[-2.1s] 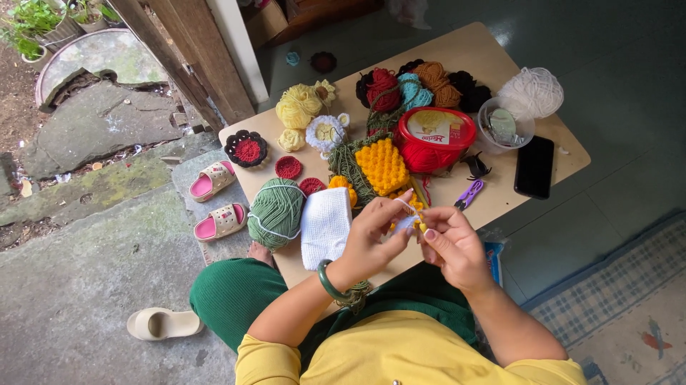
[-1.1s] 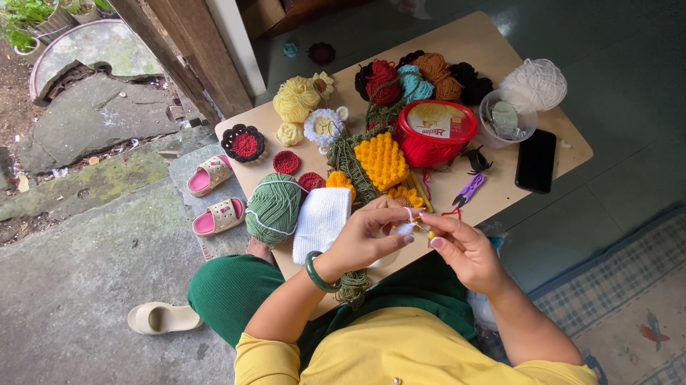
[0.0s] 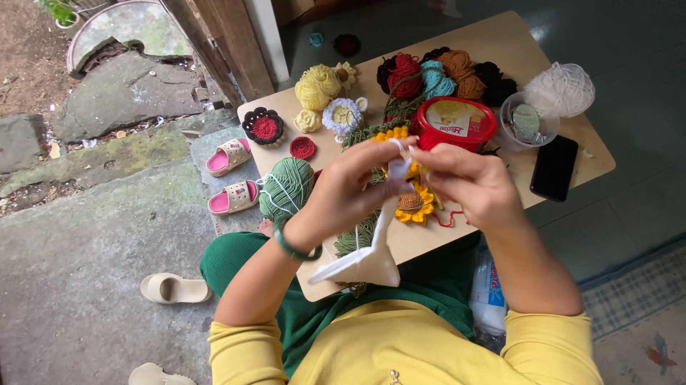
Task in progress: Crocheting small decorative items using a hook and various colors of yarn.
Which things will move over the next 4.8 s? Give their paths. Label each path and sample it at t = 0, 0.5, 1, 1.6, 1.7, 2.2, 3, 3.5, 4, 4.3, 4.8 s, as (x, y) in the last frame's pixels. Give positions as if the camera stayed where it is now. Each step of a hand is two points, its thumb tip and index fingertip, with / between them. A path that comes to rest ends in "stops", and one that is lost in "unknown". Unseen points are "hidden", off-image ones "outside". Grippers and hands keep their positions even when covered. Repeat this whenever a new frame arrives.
yellow-handled crochet hook: (422, 171) (414, 174) (405, 191) (405, 199) (406, 199) (405, 199) (403, 198) (407, 202) (411, 202) (427, 212) (434, 223)
left hand: (411, 184)/(408, 145) (406, 181)/(401, 144) (388, 201)/(388, 172) (385, 201)/(389, 189) (384, 200)/(390, 189) (387, 197)/(392, 184) (387, 203)/(386, 166) (390, 205)/(394, 174) (394, 204)/(394, 168) (389, 209)/(396, 176) (387, 214)/(403, 187)
right hand: (430, 179)/(414, 155) (415, 176)/(410, 153) (412, 201)/(398, 185) (427, 210)/(400, 199) (430, 211)/(400, 198) (414, 210)/(394, 192) (408, 204)/(393, 189) (420, 215)/(400, 196) (414, 208)/(414, 182) (424, 212)/(426, 187) (429, 224)/(424, 199)

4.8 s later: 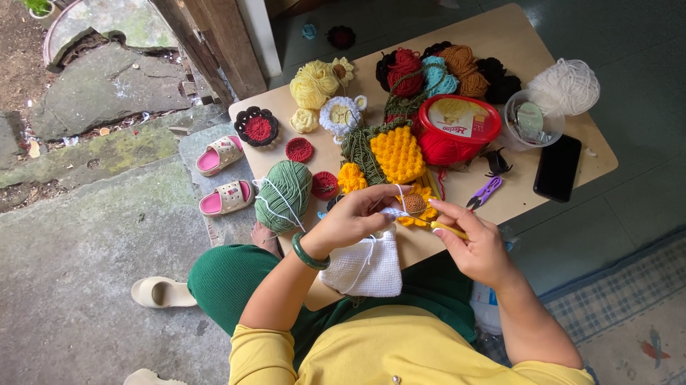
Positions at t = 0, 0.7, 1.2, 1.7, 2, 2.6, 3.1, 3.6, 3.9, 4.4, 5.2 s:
white crocheted pouch with strap: (367, 266) (371, 269) (377, 272) (381, 273) (383, 273) (376, 272) (372, 273) (375, 273) (375, 275) (368, 270) (371, 270)
yellow-handled crochet hook: (443, 228) (423, 219) (420, 220) (423, 219) (423, 213) (421, 214) (434, 213) (429, 223) (424, 210) (442, 221) (434, 223)
left hand: (395, 220)/(410, 191) (405, 223)/(412, 194) (399, 216)/(411, 207) (408, 212)/(419, 206) (408, 206)/(421, 195) (415, 212)/(413, 178) (401, 213)/(411, 187) (408, 218)/(423, 199) (411, 212)/(417, 176) (399, 220)/(414, 194) (416, 230)/(425, 201)
right hand: (437, 230)/(432, 203) (433, 225)/(413, 213) (444, 233)/(416, 219) (437, 230)/(414, 217) (428, 222)/(413, 205) (424, 220)/(419, 201) (441, 222)/(416, 204) (431, 224)/(416, 206) (427, 213)/(427, 196) (437, 224)/(444, 198) (437, 227)/(423, 210)

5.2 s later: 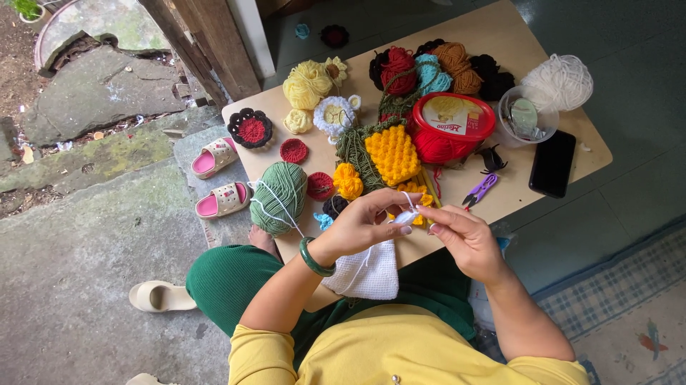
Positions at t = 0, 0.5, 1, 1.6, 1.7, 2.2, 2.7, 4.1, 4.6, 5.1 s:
yellow-handled crochet hook: (429, 221) (419, 214) (414, 212) (411, 205) (410, 204) (413, 205) (415, 212) (438, 217) (442, 220) (426, 215)
left hand: (411, 229)/(419, 200) (405, 218)/(408, 203) (397, 213)/(402, 200) (392, 206)/(400, 196) (393, 205)/(400, 193) (398, 203)/(397, 182) (400, 210)/(399, 178) (401, 213)/(405, 186) (397, 217)/(406, 199) (408, 219)/(410, 205)
right hand: (433, 226)/(418, 209) (432, 221)/(413, 208) (442, 223)/(412, 210) (428, 221)/(404, 204) (426, 221)/(404, 202) (417, 220)/(407, 195) (416, 214)/(407, 197) (436, 220)/(440, 195) (440, 223)/(438, 197) (428, 221)/(412, 203)

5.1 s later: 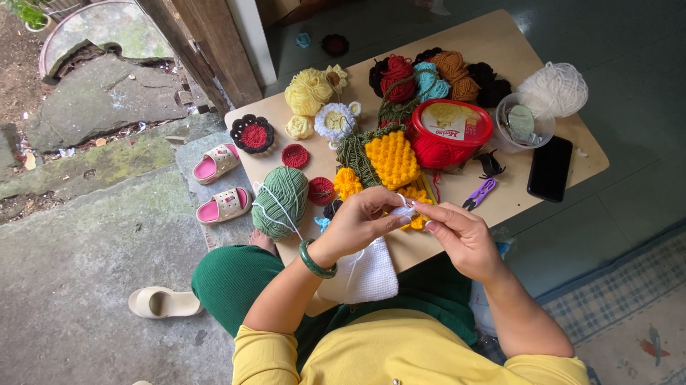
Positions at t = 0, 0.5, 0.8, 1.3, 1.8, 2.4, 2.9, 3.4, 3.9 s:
yellow-handled crochet hook: (427, 216) (416, 213) (413, 212) (411, 207) (409, 210) (421, 219) (415, 210) (431, 217) (426, 226)
left hand: (409, 220)/(411, 206) (400, 212)/(401, 199) (397, 208)/(400, 199) (397, 205)/(398, 194) (395, 205)/(394, 183) (392, 210)/(399, 191) (395, 211)/(397, 187) (386, 218)/(398, 197) (398, 227)/(411, 209)
right hand: (429, 223)/(413, 205) (436, 223)/(412, 210) (435, 224)/(408, 210) (418, 218)/(401, 198) (412, 213)/(404, 195) (426, 225)/(404, 204) (418, 214)/(412, 200) (428, 220)/(420, 212) (431, 230)/(417, 213)

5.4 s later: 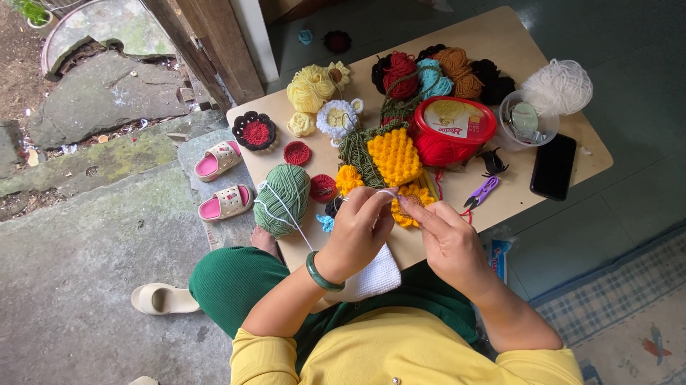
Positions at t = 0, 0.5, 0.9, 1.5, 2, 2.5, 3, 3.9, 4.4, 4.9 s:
white crocheted pouch with strap: (373, 274) (374, 274) (368, 271) (372, 277) (367, 272) (365, 270) (368, 274) (389, 238) (329, 213) (329, 205)
yellow-handled crochet hook: (405, 206) (403, 209) (407, 206) (414, 215) (430, 213) (430, 217) (423, 217) (460, 215) (435, 207) (418, 213)
left hand: (386, 208)/(394, 197) (391, 201)/(395, 189) (382, 206)/(389, 192) (393, 211)/(407, 188) (391, 216)/(398, 190) (382, 219)/(399, 203) (402, 222)/(409, 200) (428, 234)/(422, 185) (422, 216)/(418, 170) (401, 222)/(398, 183)
right hand: (422, 219)/(400, 201) (407, 215)/(400, 193) (421, 213)/(398, 197) (419, 219)/(407, 200) (426, 215)/(424, 199) (431, 223)/(422, 218) (424, 220)/(411, 202) (473, 231)/(463, 217) (439, 214)/(427, 197) (425, 221)/(413, 206)

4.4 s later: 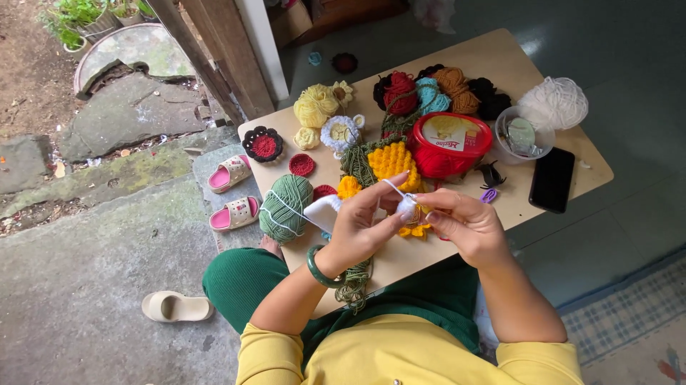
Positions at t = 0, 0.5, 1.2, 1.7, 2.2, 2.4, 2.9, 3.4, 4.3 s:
yellow-handled crochet hook: (424, 209) (410, 216) (397, 220) (394, 220) (387, 214) (387, 213) (383, 218) (384, 214) (390, 218)
left hand: (411, 217)/(406, 173) (392, 223)/(389, 186) (377, 224)/(382, 195) (374, 222)/(380, 196) (370, 213)/(370, 193) (366, 210)/(361, 186) (365, 217)/(361, 185) (365, 214)/(364, 192) (373, 211)/(362, 189)
right hand: (428, 215)/(416, 199) (417, 223)/(405, 209) (425, 228)/(396, 220) (425, 231)/(391, 218) (398, 226)/(377, 207) (401, 227)/(378, 210) (408, 229)/(383, 216) (402, 227)/(377, 212) (392, 226)/(380, 204)

